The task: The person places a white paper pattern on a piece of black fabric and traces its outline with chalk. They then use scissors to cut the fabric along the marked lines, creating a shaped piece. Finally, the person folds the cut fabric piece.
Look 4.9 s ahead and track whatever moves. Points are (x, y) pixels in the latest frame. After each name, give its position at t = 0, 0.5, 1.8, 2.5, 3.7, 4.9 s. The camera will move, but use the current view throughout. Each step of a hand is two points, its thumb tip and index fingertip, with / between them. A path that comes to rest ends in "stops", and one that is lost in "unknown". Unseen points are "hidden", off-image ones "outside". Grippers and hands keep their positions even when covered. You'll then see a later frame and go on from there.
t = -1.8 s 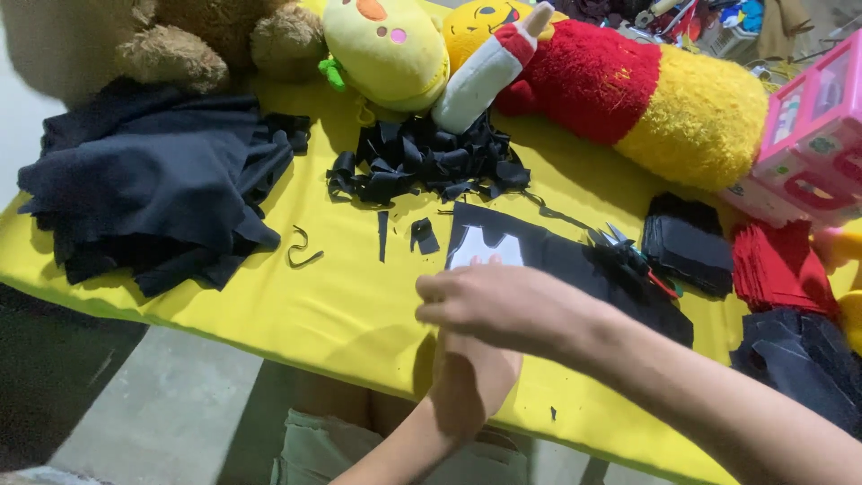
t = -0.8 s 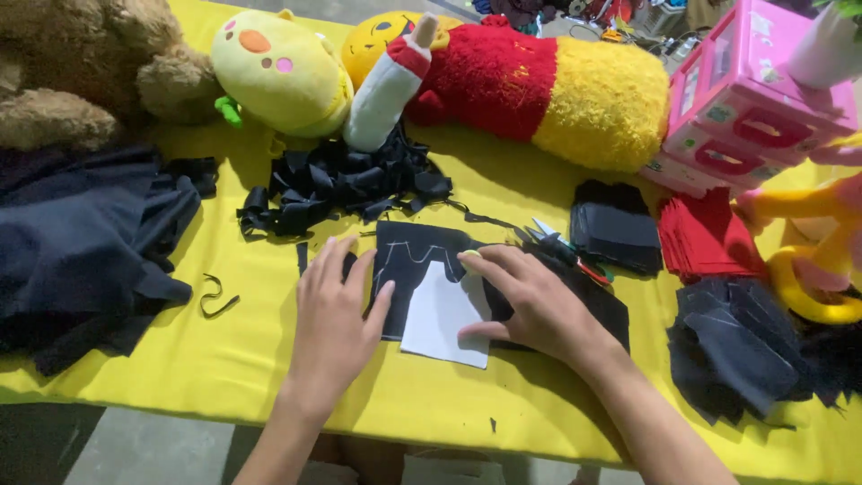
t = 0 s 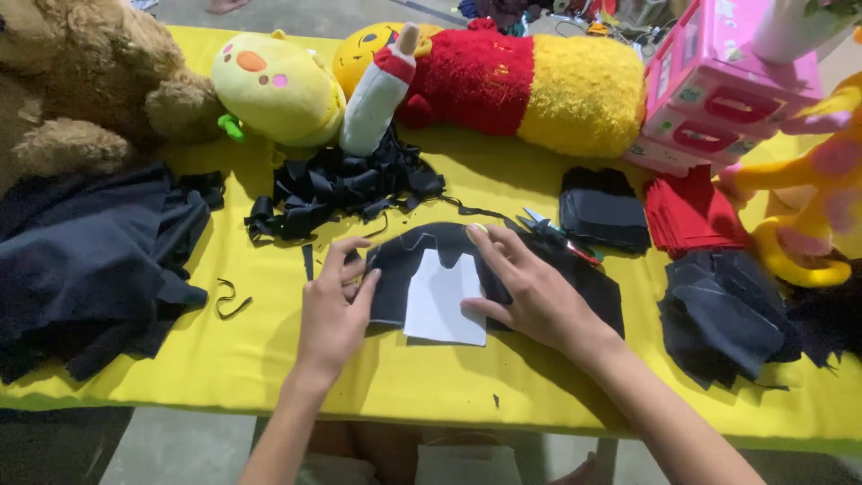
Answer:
white paper pattern: (446, 300) (395, 301) (440, 285) (441, 285) (444, 287) (438, 281)
black fabric strip with chalk outlines: (490, 280) (442, 279) stops
round pale green chalk: (477, 230) (475, 244) (477, 205) (451, 227) (479, 213) (486, 246)
left hand: (377, 273)/(373, 240) (324, 273)/(327, 208) (460, 337)/(449, 304) (462, 335)/(446, 308) (489, 333)/(457, 283) (482, 332)/(465, 280)
right hand: (467, 302)/(468, 229) (460, 295)/(469, 226) (476, 250)/(471, 194) (460, 256)/(440, 220) (481, 232)/(474, 199) (486, 252)/(484, 235)

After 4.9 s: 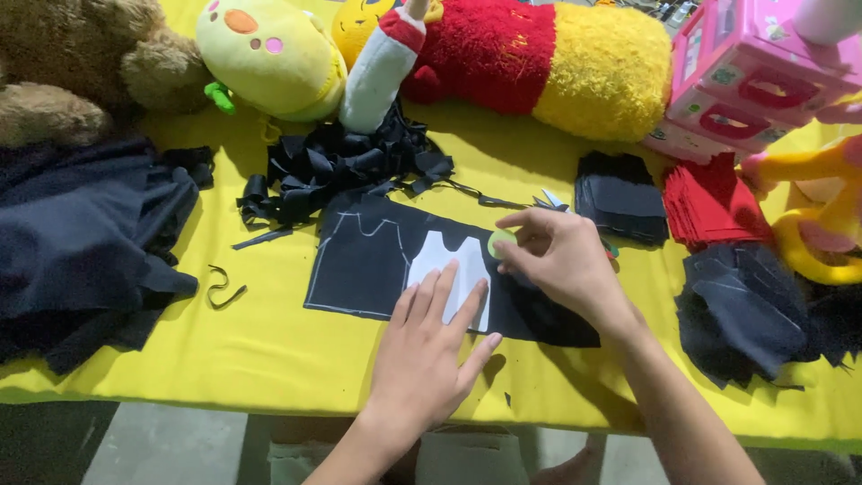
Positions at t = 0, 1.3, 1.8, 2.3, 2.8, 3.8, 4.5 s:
round pale green chalk: (501, 244) (495, 271) (485, 222) (519, 255) (510, 258) (459, 228) (483, 231)
left hand: (495, 337)/(477, 280) (493, 333)/(475, 279) (482, 329)/(475, 278) (466, 303)/(482, 286) (463, 306)/(485, 285) stops
right hand: (501, 250)/(499, 232) (501, 269)/(499, 258) (490, 217)/(493, 214) (520, 252)/(520, 238) (510, 260)/(511, 237) (467, 228)/(451, 215) (481, 227)/(487, 216)

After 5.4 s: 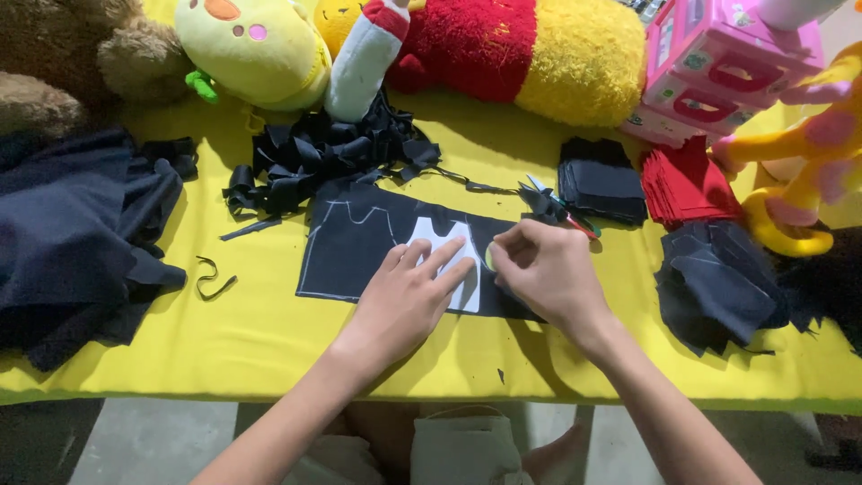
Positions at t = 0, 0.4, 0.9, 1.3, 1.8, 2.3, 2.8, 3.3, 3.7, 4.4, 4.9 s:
round pale green chalk: (490, 257) (487, 253) (488, 312) (497, 285) (459, 216) (450, 224) (441, 232) (435, 213) (432, 212) (404, 209) hidden
left hand: (448, 286)/(473, 261) (448, 288)/(473, 262) (448, 292)/(471, 263) (448, 290)/(473, 264) (453, 293)/(478, 271) (447, 313)/(471, 280) (455, 315)/(472, 284) (453, 316)/(456, 279) (458, 302)/(470, 265) (450, 310)/(472, 265) (454, 314)/(473, 271)
right hand: (492, 255)/(492, 249) (486, 255)/(489, 246) (490, 315)/(489, 305) (509, 291)/(497, 272) (467, 216)/(453, 208) (470, 247)/(454, 237) (443, 231)/(439, 223) (439, 199)/(440, 200) (438, 216)/(431, 206) (406, 212)/(405, 203) (427, 229)/(424, 228)

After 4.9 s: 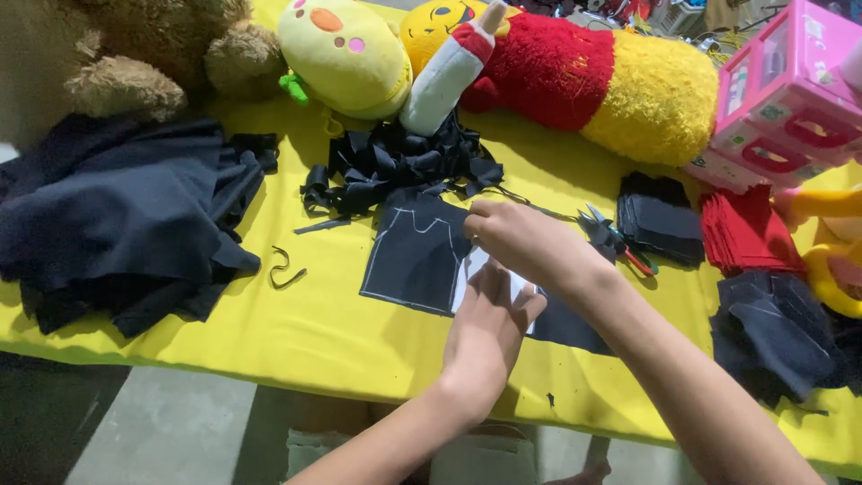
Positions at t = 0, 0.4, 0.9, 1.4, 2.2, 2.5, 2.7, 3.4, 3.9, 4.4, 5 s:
white paper pattern: (492, 284) (494, 285) (493, 286) (493, 288) (503, 285) (499, 282) (498, 285) (500, 285) (500, 283) (500, 288) (479, 265)
round pale green chalk: hidden hidden hidden hidden (547, 322) (526, 327) hidden hidden hidden (582, 269) (594, 265)
left hand: (500, 330)/(522, 290) (498, 329)/(525, 293) (494, 347)/(530, 302) (495, 330)/(522, 313) (508, 295)/(513, 291) (497, 299)/(508, 287) (496, 300)/(510, 291) (496, 300)/(509, 291) (499, 299)/(504, 293) (507, 305)/(514, 290) (483, 281)/(487, 258)
right hand: (487, 245)/(483, 243) (464, 258)/(465, 264) (464, 255)/(449, 250) (456, 294)/(443, 292) (558, 331)/(549, 314) (539, 341)/(531, 331) (533, 339)/(524, 331) (528, 339)/(520, 330) (451, 330)/(442, 314) (584, 269)/(573, 248) (599, 262)/(581, 251)

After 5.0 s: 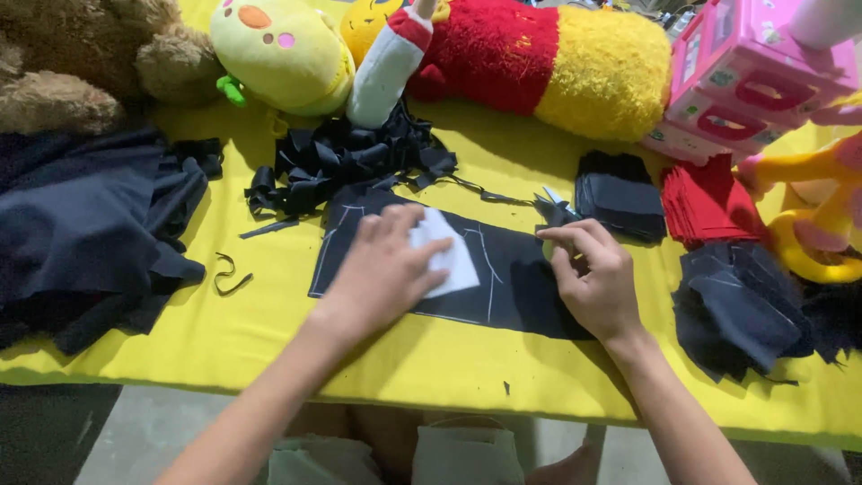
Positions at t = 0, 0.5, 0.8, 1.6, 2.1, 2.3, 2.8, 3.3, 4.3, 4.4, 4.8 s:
white paper pattern: (439, 256) (544, 307) (547, 309) (538, 297) (540, 295) (539, 294) (539, 287) (525, 282) (501, 285) (502, 285) (510, 289)
black fabric strip with chalk outlines: (451, 269) (451, 269) (450, 268) (400, 269) (407, 269) (406, 270) (404, 267) (397, 265) (400, 264) (399, 262) (407, 266)
round pale green chalk: (551, 248) (567, 240) (546, 256) (548, 237) (543, 232) (543, 231) (551, 224) (569, 220) (536, 245) (538, 245) (584, 250)
left hand: (444, 272)/(447, 249) (509, 289)/(514, 273) (348, 255)/(302, 229) (295, 232)/(290, 211) (501, 400)/(480, 327) (486, 330)/(477, 283) (453, 281)/(423, 215) (522, 309)/(531, 254) (457, 271)/(457, 241) (453, 272)/(456, 240) (462, 256)/(446, 213)
right hand: (556, 245)/(538, 235) (576, 236)/(567, 222) (534, 272)/(535, 238) (537, 262)/(544, 222) (537, 260)/(548, 215) (536, 256)/(544, 220) (545, 248)/(548, 216) (568, 234)/(575, 201) (534, 272)/(532, 228) (538, 272)/(539, 228) (590, 241)/(578, 234)

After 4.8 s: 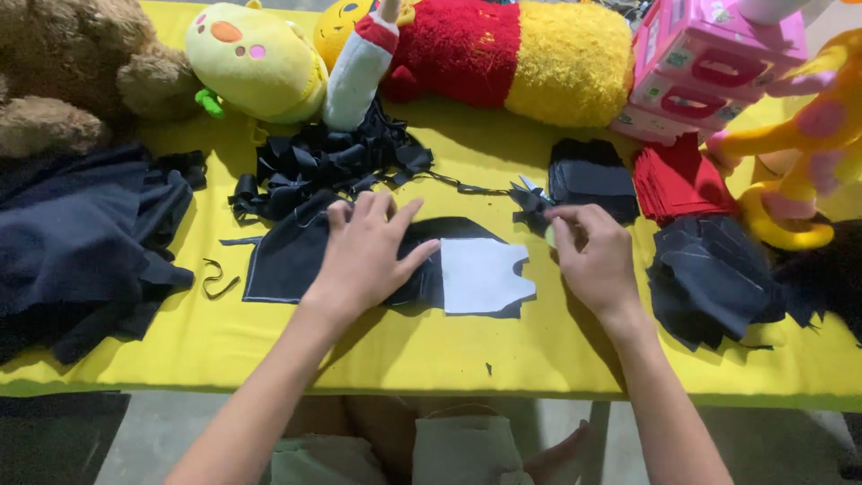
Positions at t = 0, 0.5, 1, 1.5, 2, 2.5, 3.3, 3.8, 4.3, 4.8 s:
white paper pattern: (483, 276) (476, 280) (480, 249) (515, 194) (515, 194) (515, 194) (515, 194) (515, 194) (508, 207) (528, 132)
black fabric strip with chalk outlines: (384, 260) (369, 262) (355, 276) (366, 272) (384, 289) outside (448, 299) (441, 292) (435, 282) (426, 257)
round pale green chalk: (552, 234) (559, 241) (565, 247) (571, 253) stops
left hand: (434, 246)/(418, 207) (457, 263)/(444, 240) (436, 247)/(439, 241) (427, 253)/(437, 247) (449, 300)/(439, 260) outside (445, 212)/(438, 182) (423, 198)/(429, 174) (418, 191)/(423, 172) (406, 166)/(406, 149)
right hand: (556, 224)/(545, 219) (501, 278)/(531, 264) (549, 245)/(555, 232) (479, 257)/(505, 225) (492, 302)/(481, 278) outside (475, 207)/(480, 188) (473, 201)/(471, 172) (477, 207)/(481, 176) (501, 140)/(489, 125)

